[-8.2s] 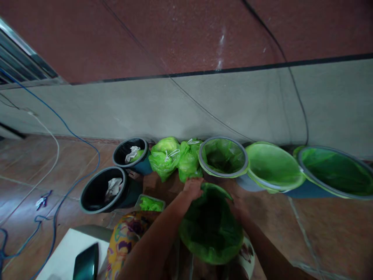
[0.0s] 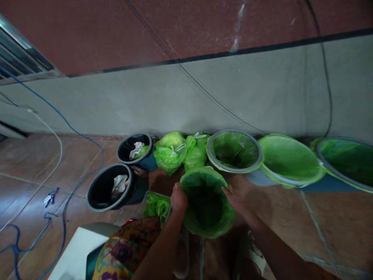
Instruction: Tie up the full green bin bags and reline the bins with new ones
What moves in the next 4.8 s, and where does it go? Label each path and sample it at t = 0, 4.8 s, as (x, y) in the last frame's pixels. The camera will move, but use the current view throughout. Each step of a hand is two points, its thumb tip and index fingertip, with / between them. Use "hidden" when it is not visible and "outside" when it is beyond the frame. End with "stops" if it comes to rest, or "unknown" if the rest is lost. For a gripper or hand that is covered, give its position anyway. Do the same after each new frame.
left hand: (181, 191)/(180, 187) (191, 182)/(196, 173)

